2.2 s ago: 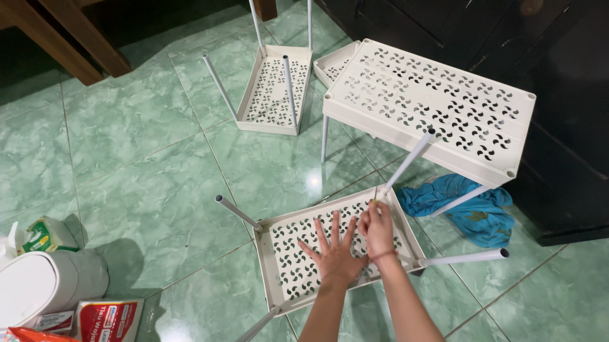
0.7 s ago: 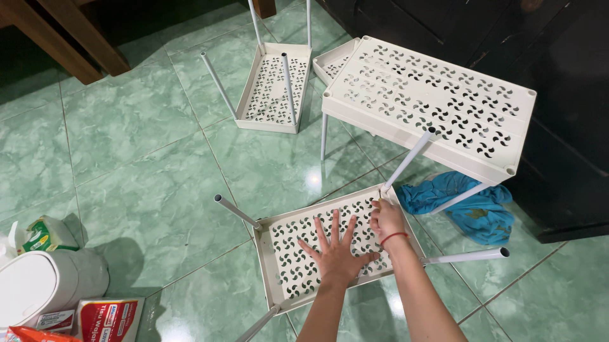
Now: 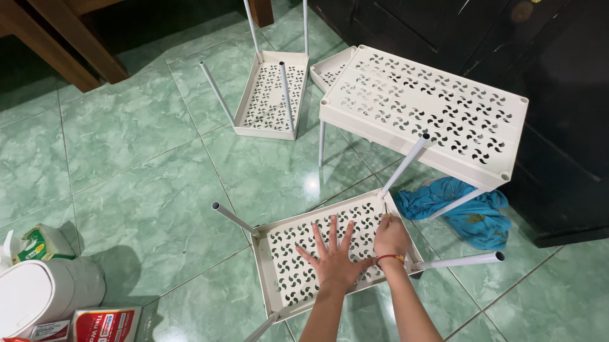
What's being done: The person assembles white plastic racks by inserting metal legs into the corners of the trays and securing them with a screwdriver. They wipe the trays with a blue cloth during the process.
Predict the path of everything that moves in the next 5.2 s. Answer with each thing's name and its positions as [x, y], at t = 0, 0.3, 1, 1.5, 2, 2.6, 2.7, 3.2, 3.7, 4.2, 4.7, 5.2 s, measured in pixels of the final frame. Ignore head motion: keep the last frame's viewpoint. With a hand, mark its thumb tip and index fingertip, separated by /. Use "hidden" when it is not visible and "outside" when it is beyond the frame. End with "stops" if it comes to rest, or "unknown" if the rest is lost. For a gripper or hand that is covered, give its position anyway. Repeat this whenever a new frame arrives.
right hand: [386, 214]/[385, 222] [386, 208]/[382, 216] [384, 211]/[385, 218] [383, 222]/[387, 205] [386, 220]/[387, 210] [386, 222]/[389, 211] [385, 222]/[389, 212] [385, 225]/[389, 205] [380, 216]/[387, 209] [382, 213]/[382, 200] [383, 213]/[387, 205] [385, 212]/[385, 214]

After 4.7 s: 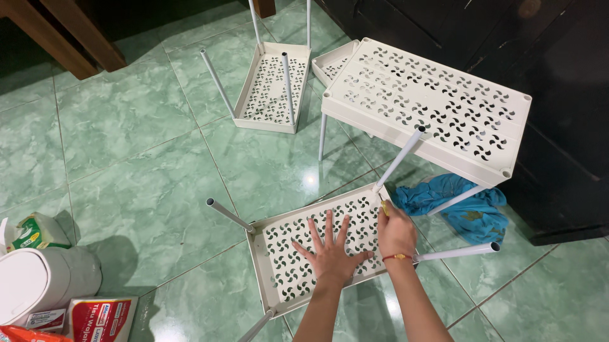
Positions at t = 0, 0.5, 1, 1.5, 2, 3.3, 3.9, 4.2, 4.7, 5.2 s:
yellow-handled screwdriver: [383, 204] [384, 207] [379, 200] [377, 198] [375, 202] [370, 237] [369, 248] stops
blue cloth: [456, 205] [456, 205] [456, 205] [456, 205] [456, 205] [456, 205] [456, 205] [456, 205] [452, 202] [414, 197]
right hand: [382, 210]/[386, 202] [384, 208]/[384, 211] [377, 205]/[378, 205] [377, 207]/[379, 198] [376, 208]/[379, 202] [376, 236]/[383, 241] [399, 203]/[401, 206] [410, 190]/[415, 185] [408, 199]/[413, 191] [360, 202]/[360, 199]

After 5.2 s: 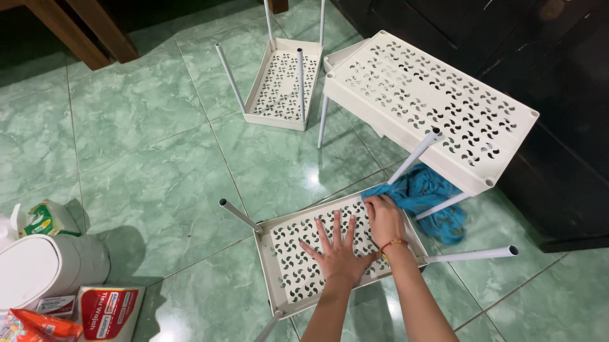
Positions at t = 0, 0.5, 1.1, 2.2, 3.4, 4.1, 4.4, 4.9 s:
white wheeled tray with metal legs: [339, 248] [339, 248] [339, 248] [338, 246] [323, 236] [278, 228] stops
blue cloth: [426, 199] [430, 201] [430, 200] [431, 199] [420, 194] [416, 199] [416, 199] [464, 204]
left hand: [381, 256]/[352, 215] [381, 257]/[351, 216] [377, 255]/[349, 215] [379, 252]/[348, 214] [348, 240]/[322, 209] [298, 219]/[268, 201] [333, 235]/[314, 215] [326, 238]/[323, 203]
right hand: [368, 202]/[368, 198] [382, 209]/[385, 210] [379, 218]/[384, 220] [381, 197]/[387, 199] [390, 200]/[407, 182] [399, 262]/[408, 266] [447, 240]/[451, 240] [471, 211]/[488, 209]

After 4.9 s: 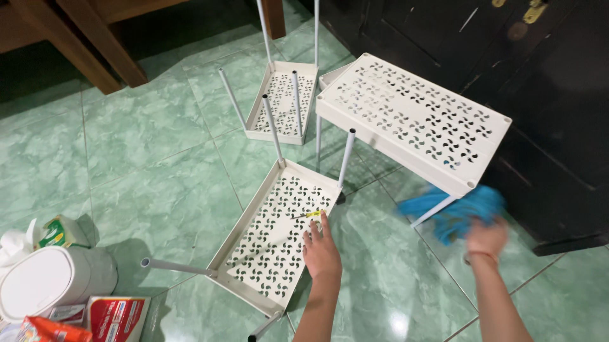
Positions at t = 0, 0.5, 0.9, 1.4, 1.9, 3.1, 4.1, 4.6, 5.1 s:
white wheeled tray with metal legs: [278, 236] [273, 234] [273, 234] [281, 233] [285, 236] [275, 214] [250, 219] [268, 222] [262, 189]
yellow-handled screwdriver: [309, 215] [309, 215] [309, 215] hidden hidden hidden hidden [364, 158] [355, 144]
blue cloth: [457, 211] [479, 267] [366, 235] [320, 222] [319, 237] [305, 244] [352, 293] stops
left hand: [324, 247]/[320, 212] [441, 295]/[439, 272] [289, 211]/[276, 199] [308, 281]/[292, 244] [292, 274]/[285, 261] [213, 252]/[213, 241] [203, 263]/[204, 260] [144, 204]/[178, 209] [160, 186]/[190, 188]
right hand: [465, 218]/[482, 216] [425, 258]/[429, 254] [393, 178]/[381, 183] [285, 182]/[285, 172] [272, 232]/[262, 229] [304, 230]/[309, 232] [321, 167]/[316, 165] [344, 166]/[343, 165] [338, 148]/[337, 155]

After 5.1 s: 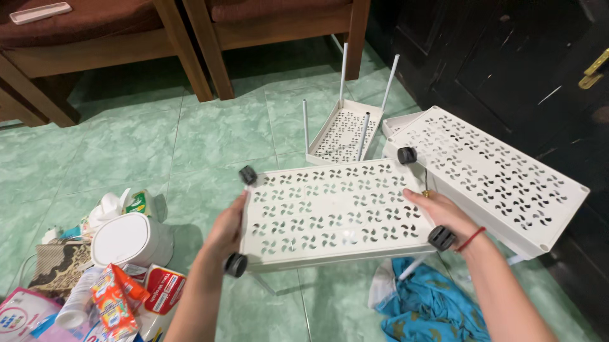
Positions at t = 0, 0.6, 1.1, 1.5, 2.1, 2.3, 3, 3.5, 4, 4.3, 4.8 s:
white wheeled tray with metal legs: [337, 211] [307, 213] [328, 263] [338, 262] [357, 261] [361, 267] [343, 250] [361, 247] [355, 236] [360, 261] [371, 285]
yellow-handled screwdriver: [426, 191] [429, 179] [422, 245] [397, 260] [357, 284] [342, 302] [342, 277] [330, 288] [371, 265] [391, 254] [359, 227]
left hand: [244, 189]/[264, 196] [201, 213]/[213, 198] [260, 306]/[261, 296] [274, 308]/[270, 295] [292, 264]/[299, 262] [296, 259]/[299, 252] [272, 251]/[273, 231] [278, 208]/[283, 205] [343, 260]/[311, 242] [329, 266]/[318, 238] [337, 253]/[331, 241]
right hand: [407, 191]/[401, 198] [412, 224]/[407, 192] [407, 258]/[407, 250] [422, 258]/[428, 259] [359, 286]/[361, 288] [344, 307]/[345, 305] [345, 283]/[342, 279] [330, 295]/[336, 293] [496, 255]/[468, 251] [394, 260]/[387, 251] [358, 235]/[358, 229]

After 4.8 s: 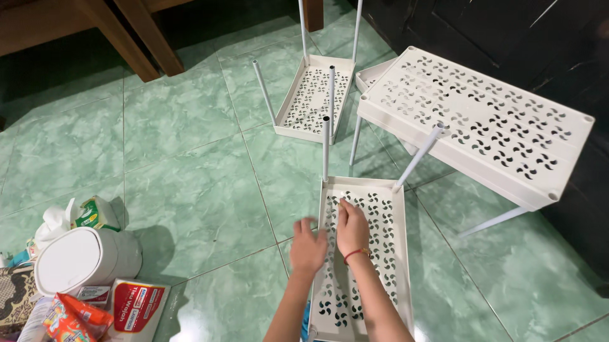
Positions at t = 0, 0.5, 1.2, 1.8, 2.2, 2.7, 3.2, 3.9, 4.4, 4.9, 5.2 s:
yellow-handled screwdriver: [343, 199] [358, 209] [384, 223] [336, 187] [336, 189] [338, 189] [337, 188] [339, 187] [342, 191] [338, 191] [343, 190]
left hand: [321, 231]/[313, 218] [324, 219]/[318, 201] [333, 229]/[314, 196] [336, 229]/[316, 193] [337, 229]/[318, 193] stops
right hand: [342, 208]/[341, 201] [348, 274]/[344, 265] [394, 233]/[390, 224] [339, 195]/[339, 187] [341, 198]/[339, 189] [342, 194]/[343, 190] [349, 197]/[340, 186] [349, 190]/[342, 184] [346, 192]/[344, 191] [340, 191]/[341, 195] [348, 190]/[349, 197]

